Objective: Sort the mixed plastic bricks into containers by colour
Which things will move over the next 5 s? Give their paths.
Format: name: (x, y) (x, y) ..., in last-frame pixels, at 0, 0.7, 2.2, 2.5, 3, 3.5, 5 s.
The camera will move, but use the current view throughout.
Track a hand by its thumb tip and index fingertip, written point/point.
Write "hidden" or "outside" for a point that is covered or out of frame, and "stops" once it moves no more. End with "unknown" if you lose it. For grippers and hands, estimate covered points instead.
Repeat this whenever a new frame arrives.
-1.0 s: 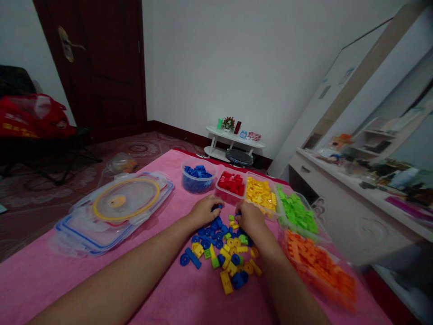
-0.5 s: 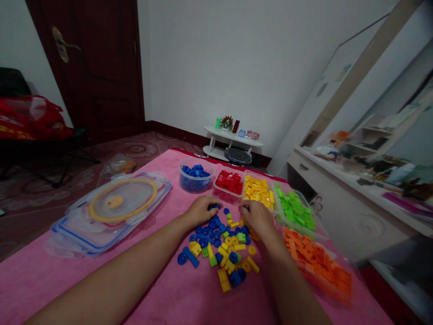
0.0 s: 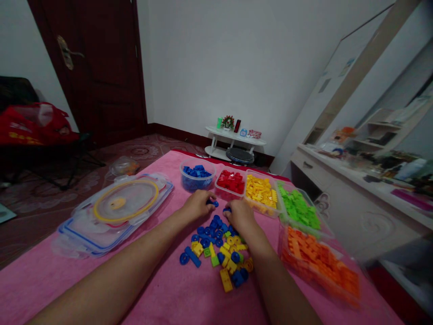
handful of blue bricks: hidden hidden hidden (224, 223) (239, 203) (242, 191) (197, 154)
left hand: (214, 207)/(217, 200) (222, 193)/(226, 199) (216, 221)/(225, 214) (213, 206)/(217, 205) (220, 229)/(225, 222) (216, 204)/(217, 199) (210, 157)/(208, 156)
right hand: (227, 212)/(227, 210) (220, 198)/(218, 188) (241, 219)/(237, 215) (227, 228)/(225, 223) (235, 206)/(232, 206) (243, 187)/(243, 189) (241, 193)/(238, 190)

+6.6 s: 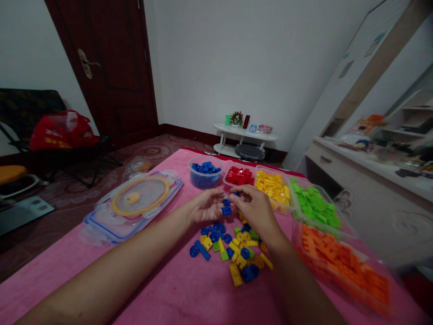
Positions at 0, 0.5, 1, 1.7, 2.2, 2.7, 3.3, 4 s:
handful of blue bricks: (227, 208) (223, 200) (219, 198) (225, 210) (226, 208) (231, 201) (223, 202) hidden
left hand: (226, 193)/(232, 200) (229, 202)/(229, 200) (232, 199)/(229, 205) (229, 186)/(235, 203) (231, 196)/(235, 203) (234, 197)/(241, 203) (227, 189)/(233, 199) (235, 213)/(236, 213)
right hand: (232, 195)/(230, 191) (239, 198)/(236, 194) (239, 204)/(235, 198) (229, 208)/(222, 200) (233, 203)/(230, 200) (237, 199)/(235, 195) (235, 192)/(233, 191) (259, 218)/(253, 216)

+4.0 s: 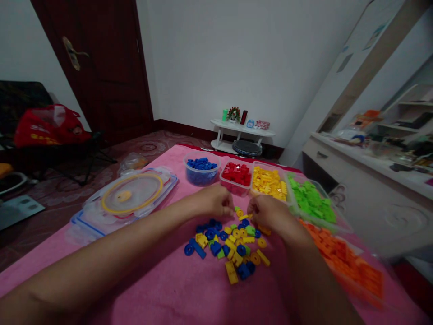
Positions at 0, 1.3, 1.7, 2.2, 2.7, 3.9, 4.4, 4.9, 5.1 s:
handful of blue bricks: hidden (213, 218) (216, 189) (224, 199) (230, 200) hidden hidden hidden hidden
handful of blue bricks: hidden hidden hidden hidden hidden hidden hidden (205, 211) (213, 215)
left hand: (231, 209)/(232, 209) (208, 224)/(217, 219) (220, 195)/(221, 189) (226, 204)/(233, 194) (212, 188)/(216, 190) (213, 199)/(214, 203) (204, 185)/(206, 187) stops
right hand: (256, 214)/(249, 212) (226, 202)/(225, 203) (235, 187)/(233, 190) (233, 185)/(218, 195) (232, 189)/(223, 191) (230, 283)/(235, 237) (210, 209)/(209, 201) (205, 214)/(200, 208) (210, 207)/(202, 209)

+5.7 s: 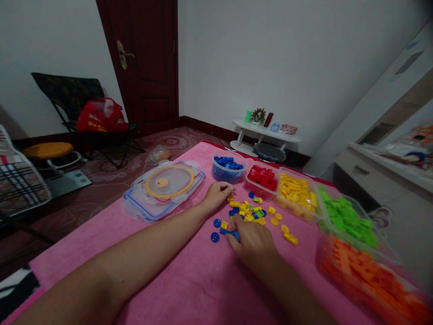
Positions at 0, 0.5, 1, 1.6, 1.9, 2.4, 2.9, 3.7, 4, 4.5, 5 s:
handful of blue bricks: (235, 235) (254, 217) (249, 222) (239, 173) (236, 158) hidden hidden hidden hidden hidden hidden
handful of blue bricks: hidden hidden hidden hidden hidden hidden hidden (241, 190) (240, 192) (238, 196) (236, 200)
left hand: (236, 187)/(236, 191) (242, 184)/(241, 189) (252, 193)/(262, 214) unknown
right hand: (233, 232)/(235, 228) (245, 216)/(243, 214) (256, 196)/(251, 195) (304, 184)/(275, 187) (297, 186)/(274, 189) (266, 212)/(257, 207) (267, 215)/(259, 213) (275, 217)/(270, 215) (260, 218)/(254, 212) (266, 211)/(262, 207) (254, 205)/(248, 201)

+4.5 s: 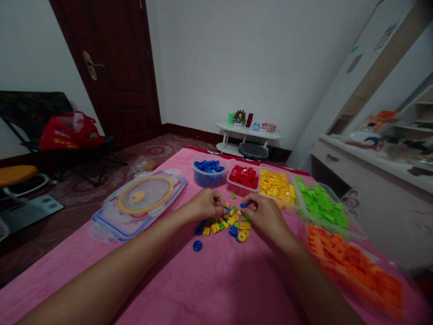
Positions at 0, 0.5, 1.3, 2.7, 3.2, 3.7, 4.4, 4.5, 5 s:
handful of blue bricks: (218, 198) (216, 203) hidden (215, 205) (221, 199) (219, 162) hidden hidden hidden
handful of green bricks: hidden hidden hidden hidden hidden hidden hidden (249, 211) (255, 220)
left hand: (225, 212)/(224, 211) (224, 191)/(226, 198) (200, 231)/(203, 224) (229, 197)/(225, 205) (227, 187)/(230, 193) (228, 163)/(225, 162) (209, 221)/(217, 218) (209, 224)/(218, 220) (220, 210)/(222, 210)
right hand: (246, 210)/(242, 206) (234, 206)/(228, 202) (232, 213)/(226, 210) (244, 227)/(233, 222) (248, 195)/(243, 187) (253, 199)/(248, 198) (238, 224)/(237, 223) (248, 212)/(244, 210) (258, 222)/(254, 220)

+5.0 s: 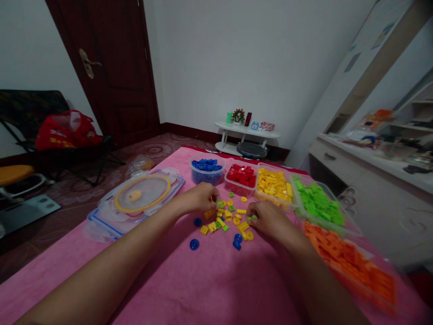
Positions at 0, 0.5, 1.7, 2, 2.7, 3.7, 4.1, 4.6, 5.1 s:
handful of green bricks: (252, 218) (244, 211) (239, 202) (240, 202) (334, 177) hidden hidden hidden hidden
few green bricks: hidden hidden hidden hidden hidden (233, 210) (232, 216) (232, 225) (251, 202)
left hand: (217, 208)/(218, 209) (230, 197)/(233, 192) (236, 199)/(244, 191) (235, 197)/(243, 191) (233, 191)/(238, 192) (218, 224)/(221, 225) (220, 194)/(223, 194) (231, 196)/(234, 197) (254, 204)/(261, 197)
right hand: (255, 220)/(250, 218) (246, 211)/(246, 212) (243, 193)/(236, 195) (243, 192)/(237, 195) (335, 166)/(325, 170) (235, 212)/(229, 209) (228, 230)/(224, 228) (229, 226)/(226, 226) (252, 192)/(245, 195)

